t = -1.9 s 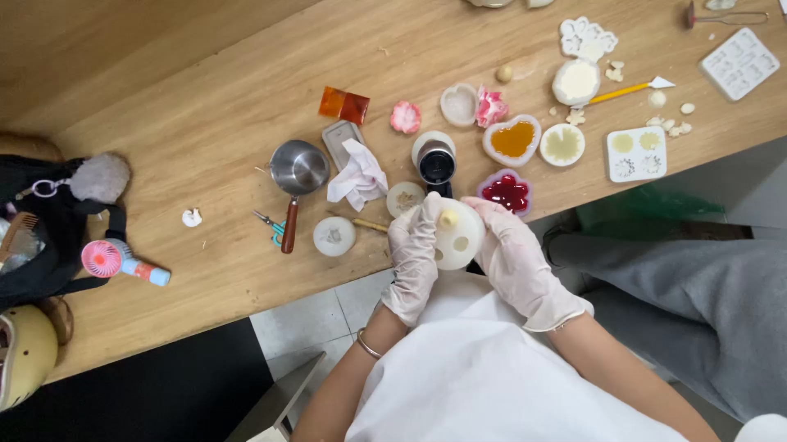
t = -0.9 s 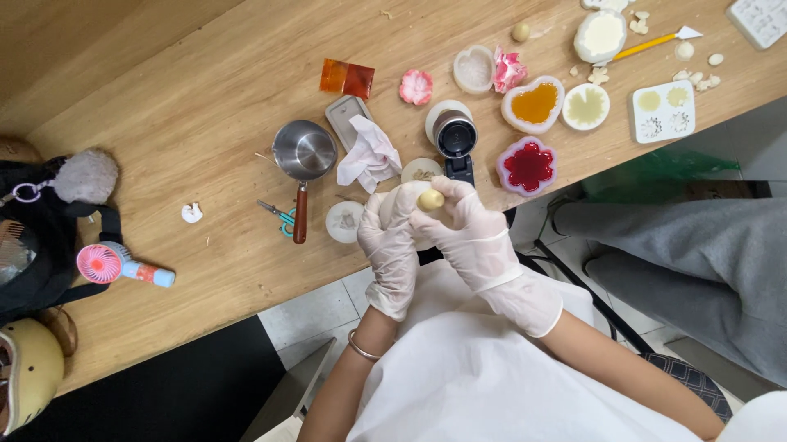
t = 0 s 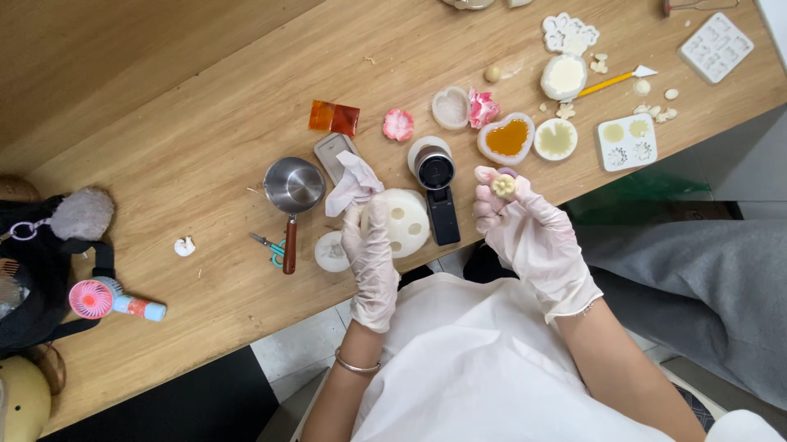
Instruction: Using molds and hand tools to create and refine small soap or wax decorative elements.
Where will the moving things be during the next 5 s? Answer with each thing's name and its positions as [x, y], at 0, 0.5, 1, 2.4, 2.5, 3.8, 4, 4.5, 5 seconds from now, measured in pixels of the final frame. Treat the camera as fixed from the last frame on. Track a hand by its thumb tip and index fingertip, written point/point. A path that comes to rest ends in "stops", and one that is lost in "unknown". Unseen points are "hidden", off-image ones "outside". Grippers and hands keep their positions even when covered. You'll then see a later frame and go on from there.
round four-hole silicone mold: [400, 222] [410, 255] [439, 263] [439, 264] [431, 256] [438, 259] [446, 253] [490, 239] [467, 265]
small cream wax flower bud: [503, 185] [563, 121] [557, 45] [502, 63] stops
left hand: [376, 203]/[378, 198] [379, 244]/[391, 239] [402, 257]/[419, 251] [400, 252]/[418, 247] [394, 244]/[411, 237] [402, 238]/[420, 236] [409, 234]/[435, 233] [468, 212]/[472, 218] [444, 241]/[446, 246]
right hand: [525, 185]/[494, 171] [576, 129]/[559, 109] [572, 46]/[556, 33] [568, 63]/[564, 36] [555, 105]/[554, 85] [492, 74]/[480, 60] [572, 51]/[573, 42] [544, 181]/[535, 180] [575, 101]/[574, 95]

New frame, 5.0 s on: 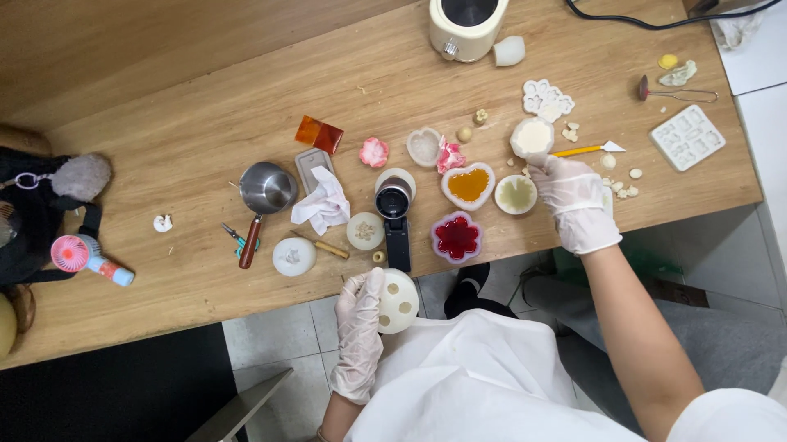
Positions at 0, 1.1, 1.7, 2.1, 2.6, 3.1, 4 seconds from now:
round four-hole silicone mold: [392, 301] [344, 288] [332, 254] [317, 185] [342, 103] [313, 86] [311, 84]
white silicone flower cup mold: [531, 138] [531, 138] [528, 137] [525, 128] [513, 190] [489, 206] [420, 214]
large white wax flower: [531, 136] [531, 136] [531, 135] [528, 126] [521, 193] [501, 212] [428, 211]
left hand: [374, 275]/[379, 279] [311, 266]/[331, 266] [301, 236]/[313, 237] [286, 169]/[306, 168] [312, 87]/[328, 96] [293, 74]/[281, 77] [418, 200]/[434, 185]
right hand: [530, 166]/[532, 159] [533, 163]/[536, 157] [513, 154]/[555, 110] [511, 140]/[550, 97] [502, 205]/[552, 170] [480, 223]/[548, 189] [460, 206]/[452, 194]

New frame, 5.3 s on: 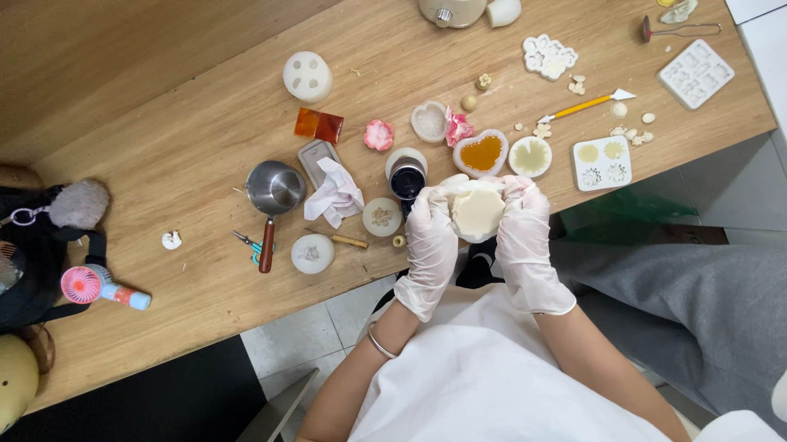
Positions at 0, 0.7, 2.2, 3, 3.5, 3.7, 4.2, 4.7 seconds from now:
white silicone flower cup mold: [476, 211] [456, 212] [309, 188] [327, 185] [329, 174] [316, 178] [346, 186] [387, 183]
large white wax flower: [476, 211] [460, 221] [319, 182] [330, 180] [340, 168] [340, 175] [376, 171] [451, 147]
left hand: [442, 191]/[453, 191] [412, 198]/[431, 206] [271, 184]/[291, 186] [298, 188]/[307, 173] [294, 164]/[310, 162] [310, 161]/[313, 159] [342, 162]/[337, 170] [368, 162]/[374, 169]
right hand: [511, 179]/[493, 186] [486, 181]/[472, 177] [336, 163]/[342, 165] [344, 192]/[351, 171] [359, 186]/[351, 154] [330, 210]/[318, 165] [372, 173]/[367, 160] [475, 144]/[456, 129]

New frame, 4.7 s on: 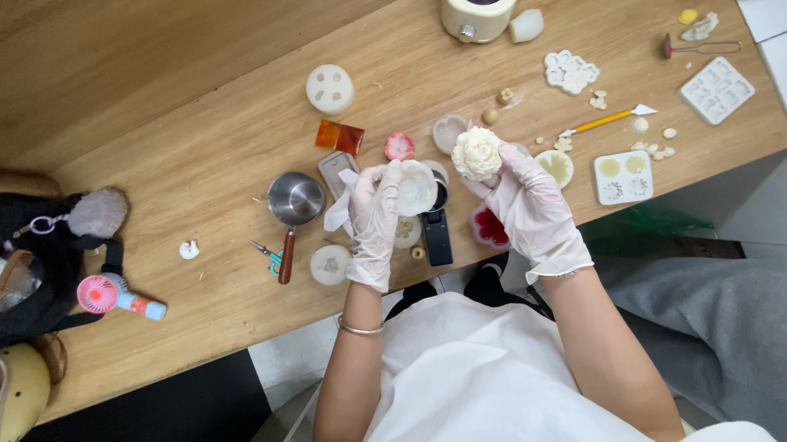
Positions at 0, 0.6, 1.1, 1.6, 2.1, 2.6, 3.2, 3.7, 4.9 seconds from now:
white silicone flower cup mold: [413, 188] [445, 203] [512, 202] [510, 200] [448, 211] [446, 216] [426, 245] [457, 229] [534, 223]
large white wax flower: [476, 153] [683, 98] [646, 72] [627, 75] stops
left hand: [395, 166]/[400, 173] [427, 183]/[430, 184] [503, 191]/[504, 190] [504, 184]/[491, 189] [449, 198]/[433, 198] [447, 205]/[430, 200] [417, 232]/[413, 232] [451, 211]/[444, 210] [566, 269]/[511, 177]
right hand: [508, 149]/[487, 134] [684, 105]/[693, 76] [635, 82]/[647, 52] [601, 120]/[603, 101] [470, 220]/[469, 210] [541, 180]/[536, 180] [653, 93]/[647, 91] [638, 130]/[634, 119] [549, 216]/[536, 216]

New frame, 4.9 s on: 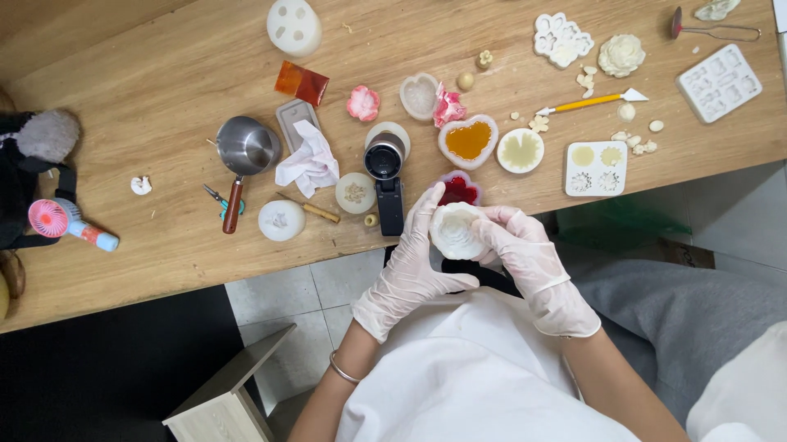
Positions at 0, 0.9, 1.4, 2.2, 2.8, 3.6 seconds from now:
white silicone flower cup mold: [459, 231] [429, 232] [411, 238] [412, 225] [399, 228] [260, 215]
left hand: [477, 285]/[436, 182] [440, 242]/[415, 200] [443, 240]/[412, 225] [426, 233]/[399, 195] [400, 234]/[386, 198] [290, 226]/[249, 199]
right hand: [477, 225]/[470, 220] [420, 264]/[421, 254] [436, 240]/[434, 226] [401, 260]/[408, 230] [417, 215]/[411, 210] [286, 75]/outside

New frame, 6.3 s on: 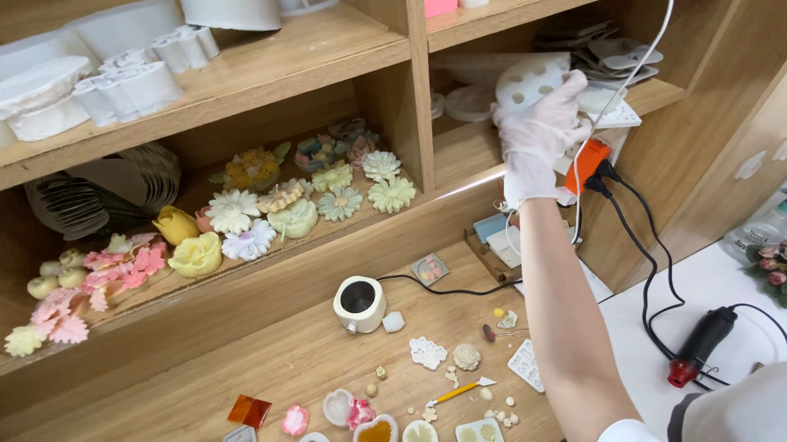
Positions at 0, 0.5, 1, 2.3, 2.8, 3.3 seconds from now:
round four-hole silicone mold: [529, 86] [459, 125] hidden hidden hidden hidden
white silicone flower cup mold: hidden hidden outside [490, 143] hidden hidden
right hand: [492, 111]/[565, 74] [438, 143]/[493, 99] [476, 353]/[506, 311] [477, 142]/[514, 114] unknown

